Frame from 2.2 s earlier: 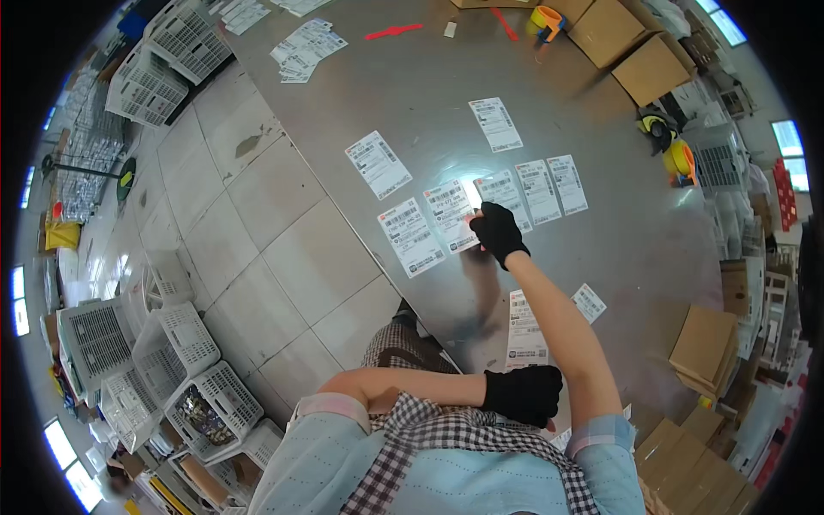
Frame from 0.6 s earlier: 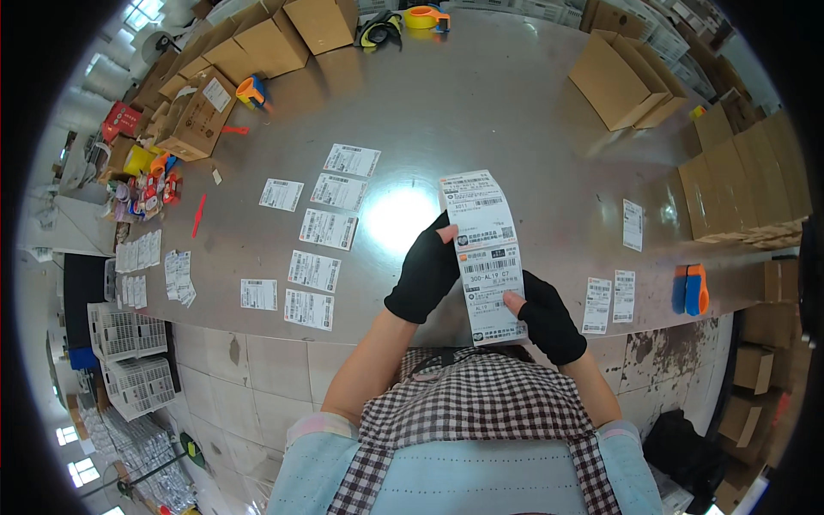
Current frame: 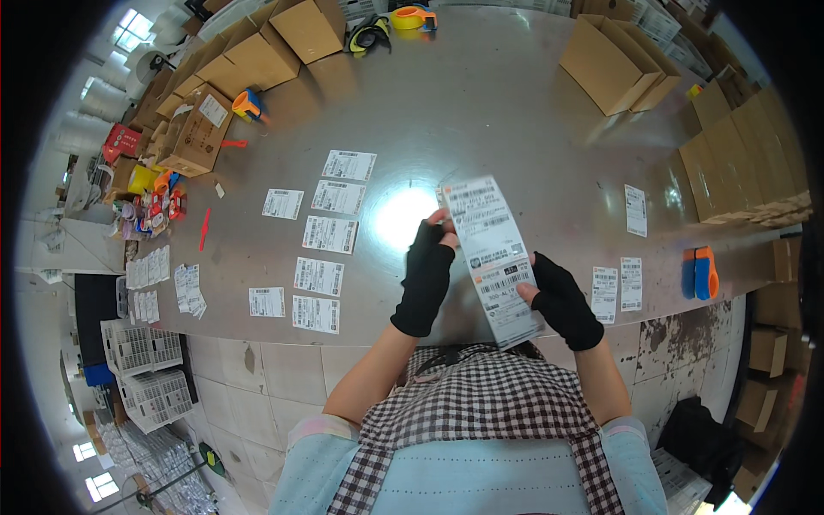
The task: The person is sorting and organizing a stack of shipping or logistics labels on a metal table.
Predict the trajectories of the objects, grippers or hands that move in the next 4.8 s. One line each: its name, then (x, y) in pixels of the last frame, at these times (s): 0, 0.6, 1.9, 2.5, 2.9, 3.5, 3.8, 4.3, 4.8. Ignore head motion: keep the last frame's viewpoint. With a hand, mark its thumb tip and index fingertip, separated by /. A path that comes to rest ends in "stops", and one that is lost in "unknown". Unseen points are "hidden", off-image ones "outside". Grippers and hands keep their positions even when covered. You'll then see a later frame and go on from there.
folded strip of shipping labels: (485, 238) (472, 223) (490, 221) (501, 218) (481, 243) (471, 227) (470, 232) (472, 235) (449, 211)
white shipping label: (507, 303) (530, 333) (645, 281) stops
white shipping label: hidden hidden hidden hidden (508, 291) (497, 284) (489, 292) (512, 306) (518, 303)
left hand: (456, 236)/(449, 210) (515, 306)/(509, 292) (472, 258)/(454, 260) (526, 324)/(506, 303) (490, 295)/(466, 272) (419, 219)/(470, 217) (444, 235)/(460, 218) (462, 255)/(450, 212) (497, 278)/(489, 269)
right hand: (523, 284)/(514, 255) (529, 310)/(536, 313) (646, 281)/(665, 276) (495, 318)/(479, 310) (503, 287)/(486, 275) (505, 293)/(489, 274) (498, 300)/(484, 276) (510, 293)/(498, 273) (506, 287)/(513, 286)

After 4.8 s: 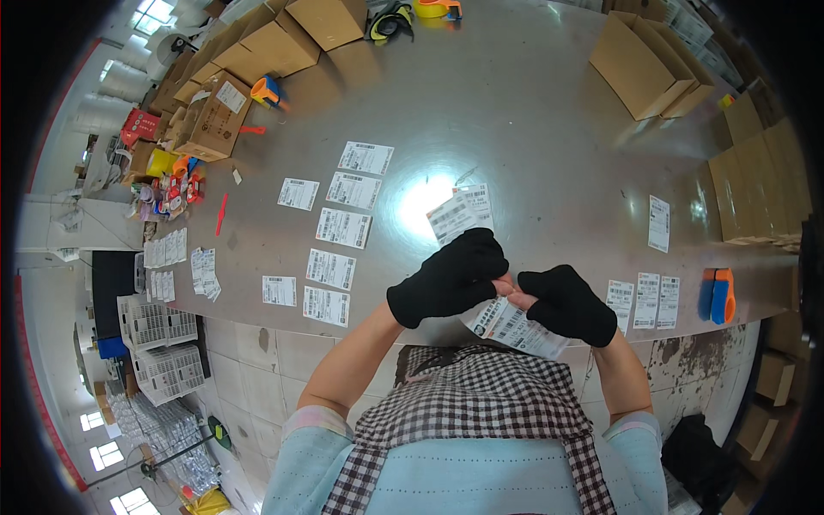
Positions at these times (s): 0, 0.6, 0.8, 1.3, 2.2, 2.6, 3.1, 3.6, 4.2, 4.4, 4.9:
folded strip of shipping labels: (461, 216) (462, 207) (457, 206) (448, 199) (464, 235) (482, 240) (473, 218) (471, 224) (478, 209) (478, 199) (471, 222)
white shipping label: (518, 327) (531, 171) (511, 116) (495, 61) stops
white shipping label: hidden hidden hidden hidden (480, 307) (488, 323) (520, 337) (543, 278) (574, 150) stops
left hand: (504, 290)/(498, 280) (456, 222)/(440, 231) (454, 241)/(438, 245) (525, 261)/(508, 228) (441, 239)/(462, 219) (470, 262)/(475, 240) (507, 310)/(498, 297) (453, 226)/(440, 245) (456, 247)/(441, 249) (519, 278)/(501, 253) (413, 257)/(432, 247)
right hand: (514, 300)/(522, 298) (544, 170)/(536, 164) (519, 121)/(512, 114) (487, 244)/(463, 246) (493, 312)/(483, 286) (506, 301)/(498, 269) (522, 316)/(524, 307) (543, 262)/(555, 269) (571, 151)/(590, 142) (477, 271)/(458, 251) (497, 270)/(487, 228)

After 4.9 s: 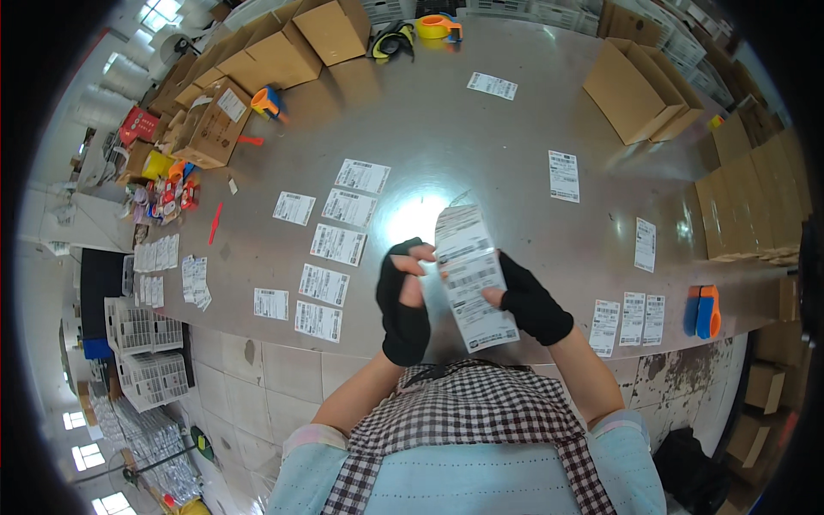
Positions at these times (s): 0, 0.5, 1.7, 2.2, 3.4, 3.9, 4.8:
folded strip of shipping labels: (463, 245) (476, 253) (471, 247) (467, 244) (460, 219) (460, 235) (466, 232)
white shipping label: (479, 300) (486, 327) (490, 316) (499, 320) (533, 318) (559, 301) (529, 175)
left hand: (410, 279)/(427, 269) (450, 265)/(470, 251) (466, 269)/(476, 250) (461, 271)/(465, 246) (507, 271)/(504, 257) (465, 200)/(452, 223) (462, 242)/(439, 252)
right hand: (488, 292)/(478, 250) (497, 319)/(495, 274) (508, 316)/(504, 304) (512, 320)/(510, 303) (540, 328)/(545, 317) (556, 289)/(560, 284) (538, 183)/(539, 181)

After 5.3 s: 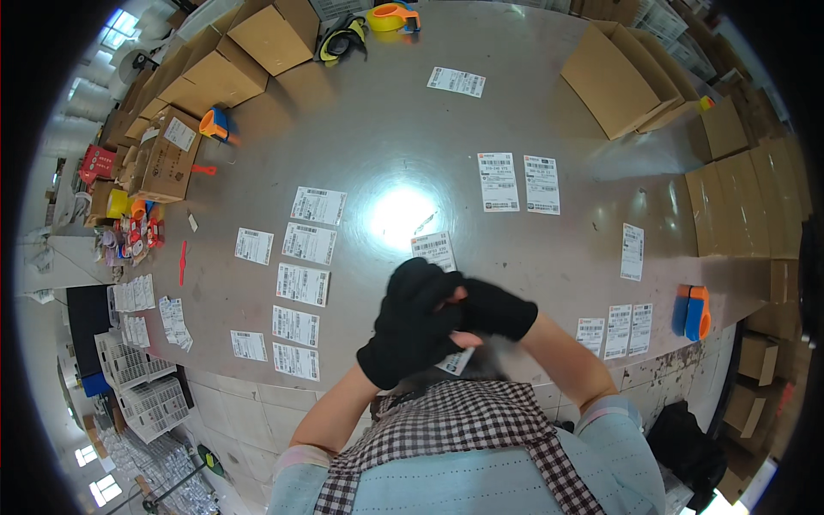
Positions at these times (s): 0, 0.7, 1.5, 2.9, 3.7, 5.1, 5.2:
folded strip of shipping labels: (434, 254) (437, 287) (446, 299) (447, 277) (441, 291) (445, 304) (447, 306)
white shipping label: hidden (451, 352) (489, 369) (568, 251) (552, 262) stops
left hand: (478, 341)/(452, 318) (375, 293)/(432, 283) (448, 330)/(441, 294) (439, 319)/(427, 320) (495, 387)/(477, 372) (425, 323)/(430, 293) (425, 322)/(423, 290)
right hand: (441, 306)/(429, 307) (462, 340)/(452, 298) (498, 362)/(486, 323) (580, 246)/(586, 250) (469, 343)/(449, 341) (476, 365)/(468, 334) (479, 363)/(472, 333)

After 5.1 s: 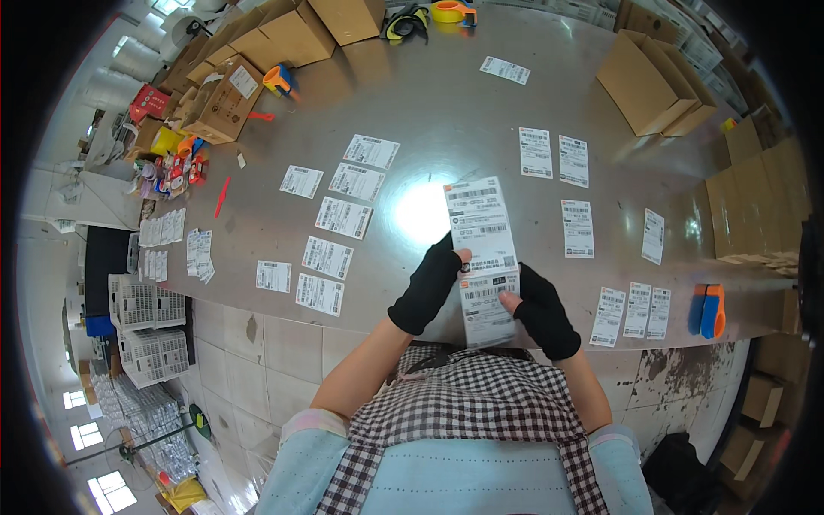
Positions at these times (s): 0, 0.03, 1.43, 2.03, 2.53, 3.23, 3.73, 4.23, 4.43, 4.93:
folded strip of shipping labels: (480, 232) (482, 235) (473, 219) (494, 206) (484, 207) (474, 212) (475, 227) (475, 207) (471, 211) (456, 220)
white shipping label: (489, 309) (496, 311) (645, 171) (659, 180) stops
white shipping label: hidden hidden hidden hidden (488, 248) (481, 280) (484, 296) (512, 319) (529, 325) (508, 320)
left hand: (460, 244)/(467, 225) (461, 245)/(460, 223) (420, 205)/(409, 221) (510, 266)/(488, 254) (461, 283)/(447, 261) (448, 249)/(471, 245) (447, 245)/(468, 231) (499, 294)/(505, 262) (504, 299)/(501, 285) (500, 285)/(490, 277)
right hand: (505, 294)/(498, 267) (508, 292)/(502, 267) (646, 175)/(651, 182) (487, 253)/(470, 252) (493, 246)/(479, 234) (501, 280)/(491, 265) (499, 299)/(493, 281) (525, 310)/(516, 284) (522, 305)/(516, 290) (517, 299)/(522, 302)

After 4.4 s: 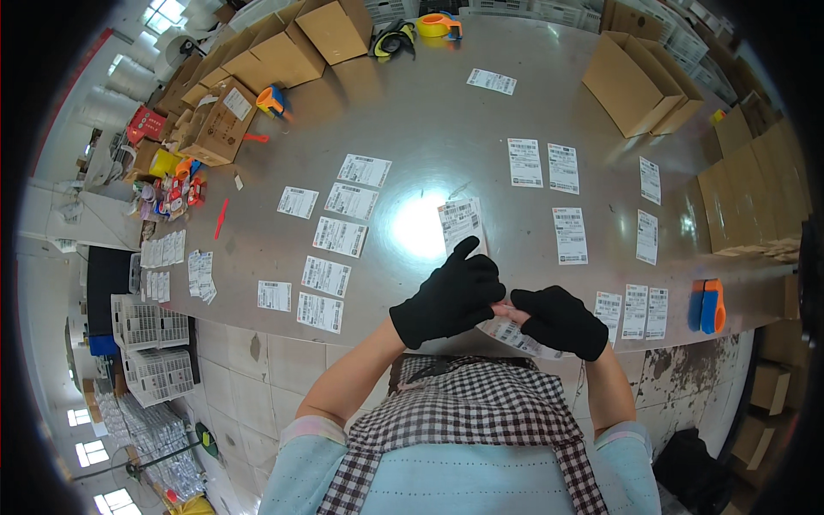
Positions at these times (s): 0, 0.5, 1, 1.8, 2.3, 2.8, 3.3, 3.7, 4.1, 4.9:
folded strip of shipping labels: (461, 225) (447, 236) (454, 227) (470, 245) (466, 231) (472, 226) (489, 232) (464, 235) (465, 236) (471, 235)
white shipping label: (521, 335) (501, 331) (492, 319) hidden hidden hidden hidden (495, 315) stops
white shipping label: hidden hidden hidden (480, 305) (485, 310) (503, 327) (517, 345) (572, 305) (664, 252) (657, 247)
left hand: (497, 310)/(494, 297) (492, 297)/(482, 290) (481, 287)/(458, 276) (408, 238)/(467, 234) (449, 251)/(464, 219) (490, 309)/(495, 281) (496, 314)/(497, 304) (422, 227)/(405, 242) (418, 246)/(399, 258) (430, 249)/(412, 258)
right hand: (515, 315)/(509, 301) (510, 309)/(515, 312) (488, 290)/(492, 278) (502, 298)/(487, 275) (504, 306)/(492, 284) (511, 324)/(504, 302) (512, 319)/(520, 317) (586, 287)/(589, 291) (673, 244)/(675, 252) (666, 238)/(668, 247)

